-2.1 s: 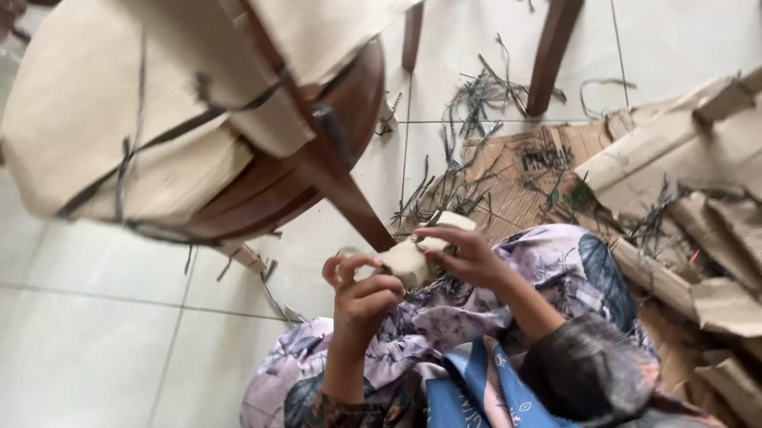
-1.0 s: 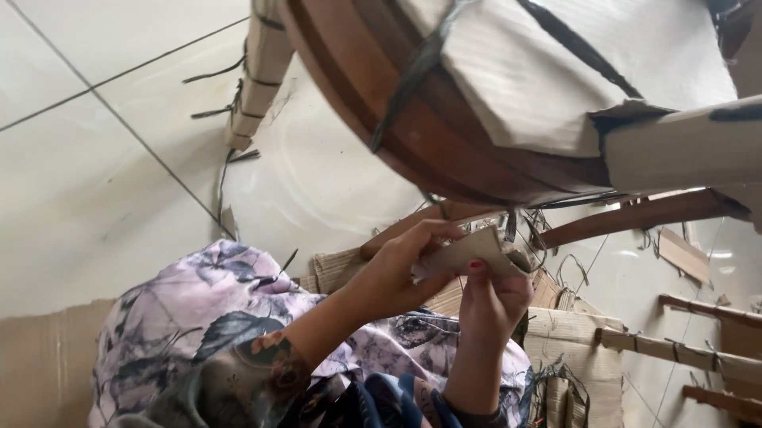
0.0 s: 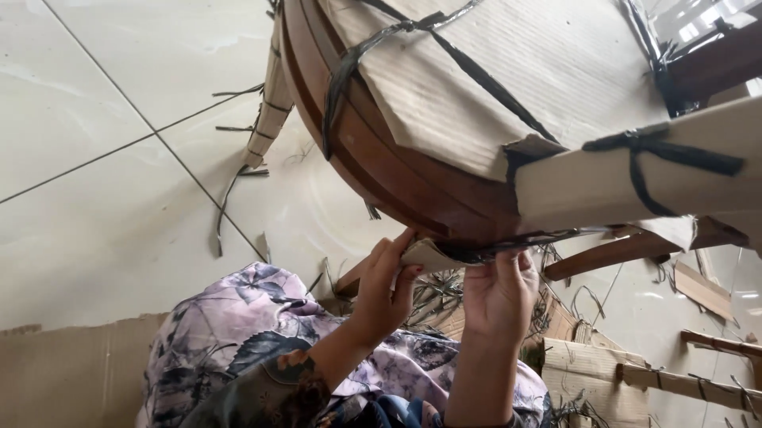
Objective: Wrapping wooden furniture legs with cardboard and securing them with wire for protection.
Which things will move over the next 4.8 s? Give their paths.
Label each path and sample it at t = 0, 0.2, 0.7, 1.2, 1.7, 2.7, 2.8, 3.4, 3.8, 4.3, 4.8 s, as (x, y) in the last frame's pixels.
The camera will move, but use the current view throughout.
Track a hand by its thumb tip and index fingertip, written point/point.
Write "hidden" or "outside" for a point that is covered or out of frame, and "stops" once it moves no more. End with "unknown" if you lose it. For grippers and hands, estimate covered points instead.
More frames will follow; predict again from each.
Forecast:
folded cardboard sleeve: (429, 257) (405, 256) (413, 284) (421, 278) (418, 276) (411, 270) (411, 270) (407, 276) (405, 271) (418, 259) (418, 259)
black plastic tie strip: hidden hidden (473, 293) (457, 264) (446, 291) (465, 266) (467, 266) (450, 279) (384, 243) (404, 248) (422, 296)
left hand: (416, 264)/(413, 229) (409, 259)/(402, 224) (400, 267)/(400, 265) (393, 247)/(391, 247) (396, 247)/(394, 248) (401, 248)/(396, 241) (399, 249)/(395, 241) (417, 245)/(426, 247) (409, 243)/(396, 228) (415, 273)/(411, 266) (441, 301)/(445, 292)
right hand: (520, 244)/(510, 231) (507, 239)/(496, 224) (476, 310)/(475, 289) (446, 274)/(459, 254) (450, 295)/(444, 284) (470, 282)/(490, 252) (468, 283)/(480, 259) (448, 263)/(435, 267) (443, 262)/(428, 268) (444, 271)/(442, 269) (422, 281)/(426, 280)

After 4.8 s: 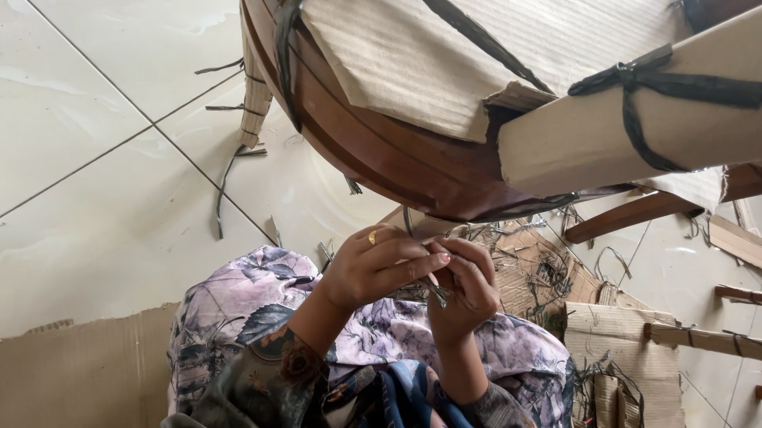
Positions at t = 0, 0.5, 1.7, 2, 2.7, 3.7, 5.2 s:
black plastic tie strip: (426, 264) (426, 254) (438, 250) (427, 251) (418, 240) (411, 230) (412, 226)
left hand: (445, 268)/(449, 259) (413, 285)/(428, 268) (426, 249)/(439, 242) (425, 249)/(439, 242) (405, 236)/(429, 222) (416, 247)/(406, 246) (419, 234)/(407, 220)
right hand: (427, 249)/(431, 248) (425, 255)/(423, 257) (440, 261)/(458, 249) (436, 249)/(446, 248) (415, 253)/(415, 252) (426, 243)/(413, 249) (427, 249)/(427, 264)

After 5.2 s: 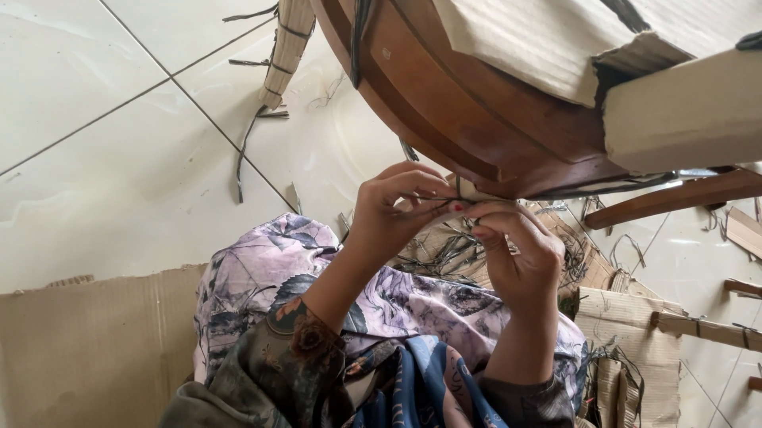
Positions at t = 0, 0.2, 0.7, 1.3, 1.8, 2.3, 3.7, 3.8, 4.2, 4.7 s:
folded cardboard sleeve: (452, 190) (452, 190) (452, 190) (452, 190) (452, 190) (452, 190) (452, 190) (452, 190) (452, 190) (422, 218)
black plastic tie strip: (458, 200) (461, 205) (470, 215) (460, 197) (468, 196) (463, 196) (457, 198) (457, 197) (459, 200) (449, 199)
left hand: (465, 209)/(454, 193) (460, 203)/(460, 200) (463, 213)/(462, 204) (468, 221)/(470, 213) (459, 197)/(462, 187) (453, 206)/(457, 203) (452, 216)/(435, 141) (448, 211)/(432, 147) (433, 189)/(425, 191) (384, 220)/(389, 215)
right hand: (474, 224)/(471, 240) (473, 225)/(472, 239) (472, 237)/(477, 253) (459, 217)/(467, 215) (468, 210)/(459, 219) (468, 200)/(463, 207) (461, 207)/(459, 213) (461, 210)/(456, 213) (490, 221)/(489, 218) (495, 273)/(498, 263)

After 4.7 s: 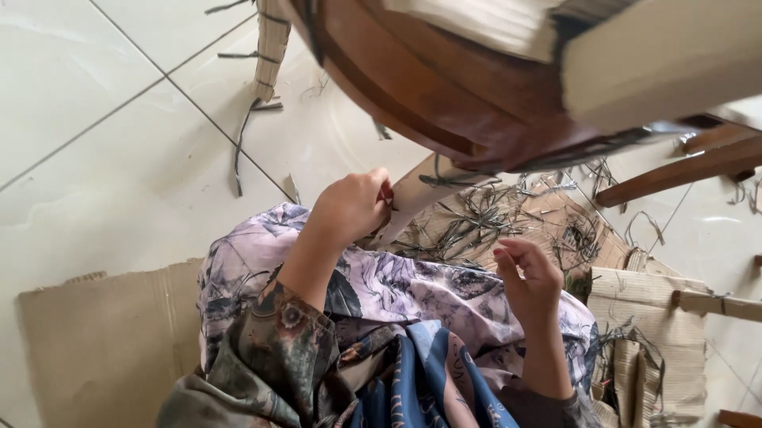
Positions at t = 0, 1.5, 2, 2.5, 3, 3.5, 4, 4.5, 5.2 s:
folded cardboard sleeve: (412, 197) (390, 213) (385, 213) (371, 215) (366, 219) (417, 201) (417, 201) (424, 198) (452, 187)
thin black plastic tie strip: hidden hidden hidden (470, 244) (515, 217) (489, 246) (501, 252) (483, 186) (461, 193)
left hand: (380, 204)/(385, 199) (451, 270)/(461, 255) (446, 269)/(454, 257) (429, 276)/(433, 256) (428, 274)/(426, 252) (486, 242)/(487, 242) (428, 197)/(407, 165) (438, 211)/(411, 204) (416, 193)/(406, 152)
right hand: (497, 253)/(500, 243) (485, 252)/(486, 237) (487, 242)/(482, 235) (472, 257)/(468, 245) (523, 224)/(518, 208) (487, 263)/(485, 251) (502, 251)/(504, 247) (486, 194)/(480, 192) (451, 184)/(452, 199)

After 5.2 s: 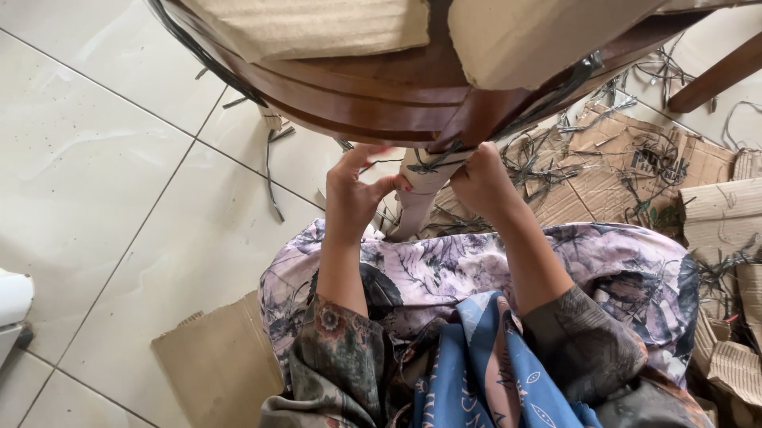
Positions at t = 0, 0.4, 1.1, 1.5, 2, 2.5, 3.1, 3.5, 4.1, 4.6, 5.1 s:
thin black plastic tie strip: (462, 170) (465, 171) (441, 181) (448, 193) (442, 198) (437, 196) (423, 200) (419, 190) (420, 192) (413, 185) (412, 178)
left hand: (413, 186)/(391, 149) (409, 182)/(406, 168) (421, 204)/(420, 201) (439, 203)/(445, 197) (437, 195)/(449, 196) (429, 197)/(437, 199) (418, 187)/(422, 178) (423, 209)/(432, 210) (367, 186)/(376, 197) (395, 162)/(402, 174) (364, 160)/(354, 146)
right hand: (450, 164)/(454, 179) (470, 161)/(468, 169) (421, 181)/(456, 178) (444, 205)/(453, 198) (451, 210)/(448, 205) (445, 196)/(441, 197) (445, 194)/(430, 200) (446, 196)/(435, 205) (440, 202)/(437, 205) (414, 217)/(412, 231) (440, 189)/(443, 199)

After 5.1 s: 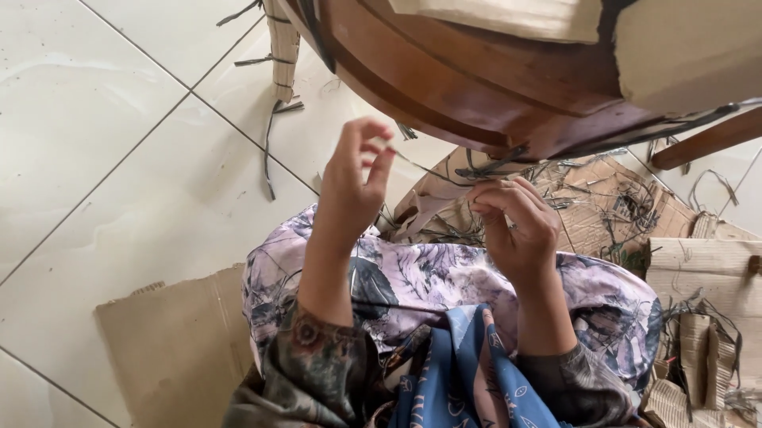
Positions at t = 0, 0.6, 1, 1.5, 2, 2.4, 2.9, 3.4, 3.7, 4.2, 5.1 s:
thin black plastic tie strip: (443, 178) (454, 182) (463, 189) (454, 189) (450, 184) (448, 183) (454, 188) (452, 190) (449, 188) (453, 187) (385, 182)
left hand: (394, 151)/(386, 134) (446, 176)/(442, 171) (452, 184)/(448, 182) (447, 191)/(450, 186) (440, 185)/(442, 180) (421, 198)/(437, 172) (434, 207)/(444, 171) (447, 201)/(439, 167) (449, 197)/(439, 177) (412, 185)/(403, 175) (442, 335)/(442, 340)
right hand: (472, 195)/(471, 206) (466, 195)/(468, 208) (476, 200)/(471, 214) (448, 199)/(450, 202) (448, 188)/(450, 190) (452, 199)/(448, 188) (454, 200)/(457, 187) (462, 204)/(470, 184) (456, 203)/(458, 182) (494, 200)/(488, 210) (493, 256)/(491, 247)

